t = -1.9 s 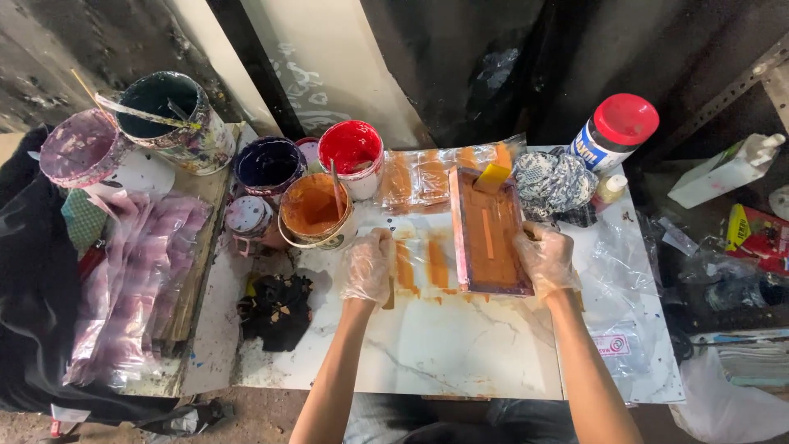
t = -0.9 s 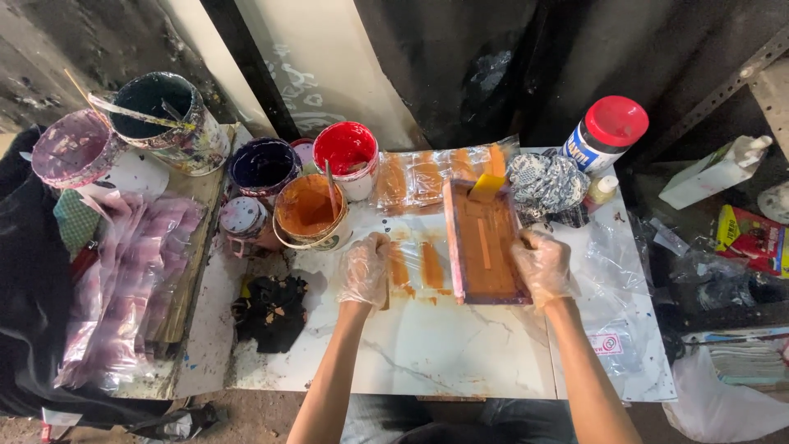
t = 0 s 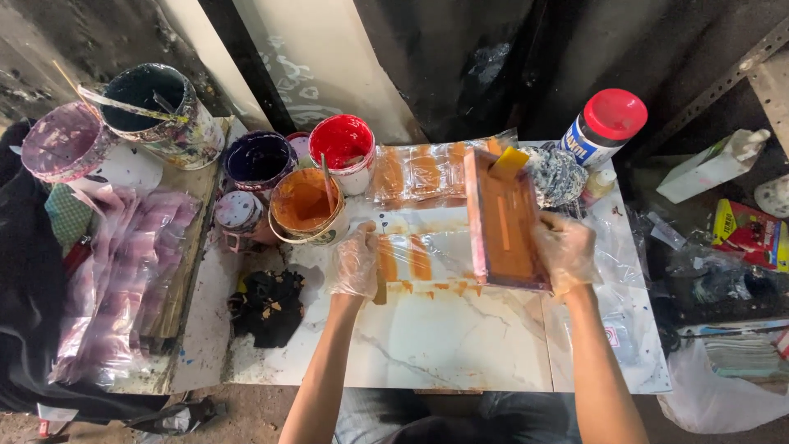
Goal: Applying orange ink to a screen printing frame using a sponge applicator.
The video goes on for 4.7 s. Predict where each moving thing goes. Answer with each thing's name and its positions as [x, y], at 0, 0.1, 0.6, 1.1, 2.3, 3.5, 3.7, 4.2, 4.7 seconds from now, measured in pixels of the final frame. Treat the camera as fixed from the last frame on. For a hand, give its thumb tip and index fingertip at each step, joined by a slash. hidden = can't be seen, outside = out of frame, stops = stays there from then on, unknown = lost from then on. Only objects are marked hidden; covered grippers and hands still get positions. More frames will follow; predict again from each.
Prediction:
wooden screen printing frame: [507, 222] [513, 216] [472, 244] [453, 260] [453, 255] stops
yellow squeegee applicator: [508, 163] [514, 157] [462, 191] [453, 207] stops
left hand: [372, 235]/[375, 225] [371, 235]/[374, 226] [367, 232]/[368, 222] [391, 239]/[393, 233] [382, 244]/[380, 240] [382, 247]/[381, 237] [381, 245]/[381, 236] [389, 243]/[393, 234] [427, 232]/[426, 225]
right hand: [529, 229]/[525, 223] [539, 224]/[534, 215] [494, 245]/[491, 240] [482, 256]/[483, 254] [485, 253]/[489, 261] [484, 252]/[488, 259] [485, 251]/[489, 259] [478, 249]/[486, 251] [514, 236]/[507, 232]

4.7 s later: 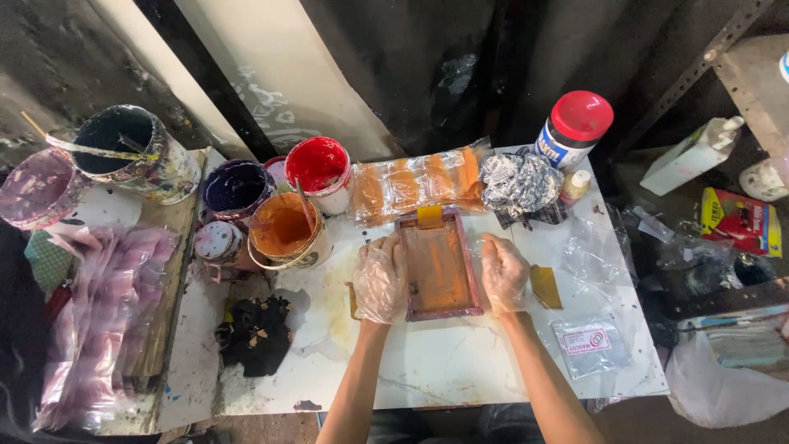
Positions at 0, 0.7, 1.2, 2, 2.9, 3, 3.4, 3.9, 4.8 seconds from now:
yellow squeegee applicator: [429, 217] [429, 217] [429, 217] [426, 217] [428, 265] [428, 280] [444, 227] [428, 237] [436, 247]
left hand: [399, 246]/[398, 239] [406, 253]/[396, 235] [382, 251]/[391, 241] [342, 261]/[362, 250] [392, 212]/[392, 214] [394, 216]/[394, 217] [387, 226]/[385, 223] [376, 235]/[364, 235] [386, 230]/[384, 225]
right hand: [487, 243]/[481, 239] [486, 253]/[481, 233] [476, 232]/[471, 225] [426, 217]/[430, 218] [432, 270]/[428, 262] [433, 293]/[430, 293] [435, 241]/[440, 238] [433, 245]/[435, 242] [445, 247]/[441, 243]

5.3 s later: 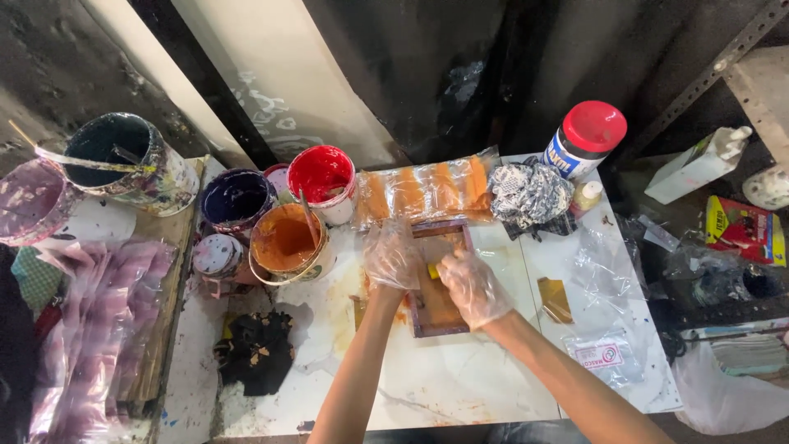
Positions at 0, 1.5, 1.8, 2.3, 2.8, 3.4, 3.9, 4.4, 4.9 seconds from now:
yellow squeegee applicator: [435, 270] [436, 281] [433, 252] [429, 271] [427, 237] [434, 276] [433, 263] [427, 241] [433, 281]
left hand: [390, 243]/[385, 228] [391, 235]/[389, 235] [399, 228]/[397, 232] [402, 238]/[401, 238] [419, 230]/[402, 225] [403, 221]/[405, 215] [405, 220]/[409, 221] [402, 222]/[407, 220] [406, 224]/[400, 217]
right hand: [446, 275]/[446, 281] [457, 286]/[439, 275] [442, 254]/[437, 247] [442, 279]/[435, 276] [435, 239]/[435, 234] [445, 278]/[444, 280] [438, 265]/[434, 262] [436, 247]/[432, 242] [446, 282]/[435, 280]

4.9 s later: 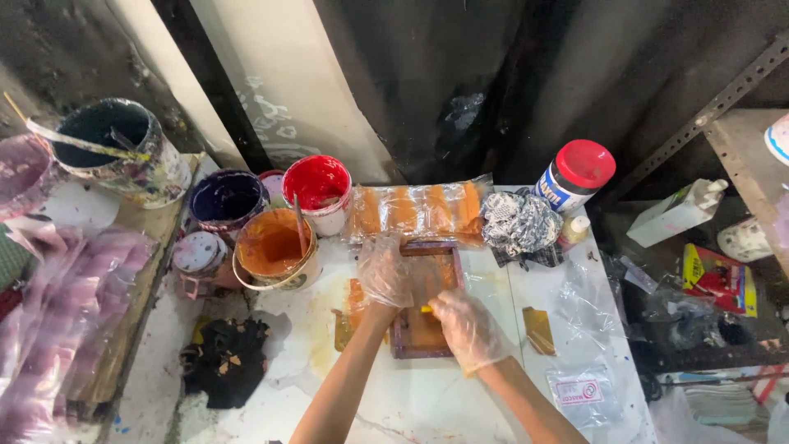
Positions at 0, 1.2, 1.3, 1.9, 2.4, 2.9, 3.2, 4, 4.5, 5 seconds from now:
yellow squeegee applicator: [428, 308] [427, 272] [427, 288] [429, 258] [435, 322] [429, 281] [435, 325] [429, 320] [426, 263] [432, 306]
left hand: [404, 248]/[400, 239] [401, 237]/[409, 236] [402, 237]/[404, 238] [406, 222]/[406, 227] [405, 238]/[405, 244] [405, 236]/[410, 242] [401, 250]/[401, 240] [400, 240]/[405, 246] [406, 241]/[408, 245] [399, 253]/[399, 251]
right hand: [441, 311]/[431, 307] [435, 272]/[433, 273] [438, 287]/[436, 290] [427, 260]/[434, 261] [443, 323]/[439, 320] [436, 281]/[432, 276] [452, 332]/[439, 319] [437, 323]/[435, 327] [430, 266]/[432, 260] [434, 309]/[436, 304]

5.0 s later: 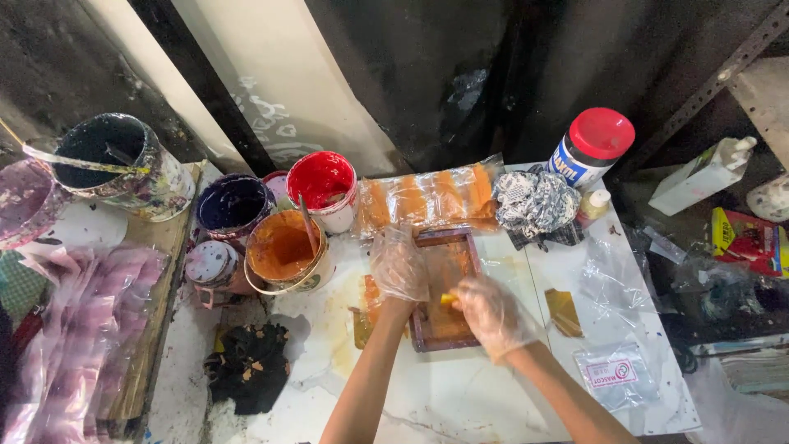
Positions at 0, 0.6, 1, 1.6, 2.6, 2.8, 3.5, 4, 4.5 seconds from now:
yellow squeegee applicator: [448, 298] [445, 274] [451, 294] [442, 278] [447, 285] [453, 317] [436, 267] [450, 282] [440, 262]
left hand: [409, 247]/[409, 244] [412, 240]/[418, 245] [414, 234]/[411, 241] [412, 231]/[418, 239] [419, 235]/[421, 241] [418, 241]/[416, 247] [409, 228]/[415, 231] [415, 229]/[417, 239] [415, 233]/[421, 236]
right hand: [449, 302]/[451, 296] [450, 274]/[452, 269] [450, 300]/[455, 298] [447, 279]/[441, 269] [458, 293]/[446, 295] [460, 319]/[464, 327] [448, 266]/[440, 259] [461, 284]/[462, 290] [444, 262]/[440, 251]

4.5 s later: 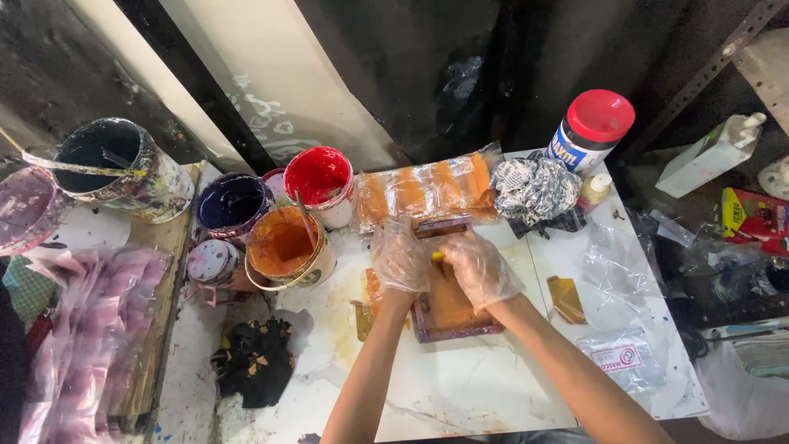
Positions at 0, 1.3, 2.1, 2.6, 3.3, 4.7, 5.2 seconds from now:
yellow squeegee applicator: [439, 255] [452, 309] [441, 264] [450, 282] [447, 299] [444, 289] [430, 231]
right hand: [443, 256]/[438, 245] [465, 309]/[462, 311] [454, 265]/[451, 268] [453, 282]/[461, 285] [456, 295]/[452, 291] [453, 288]/[454, 287] [435, 237]/[443, 233]

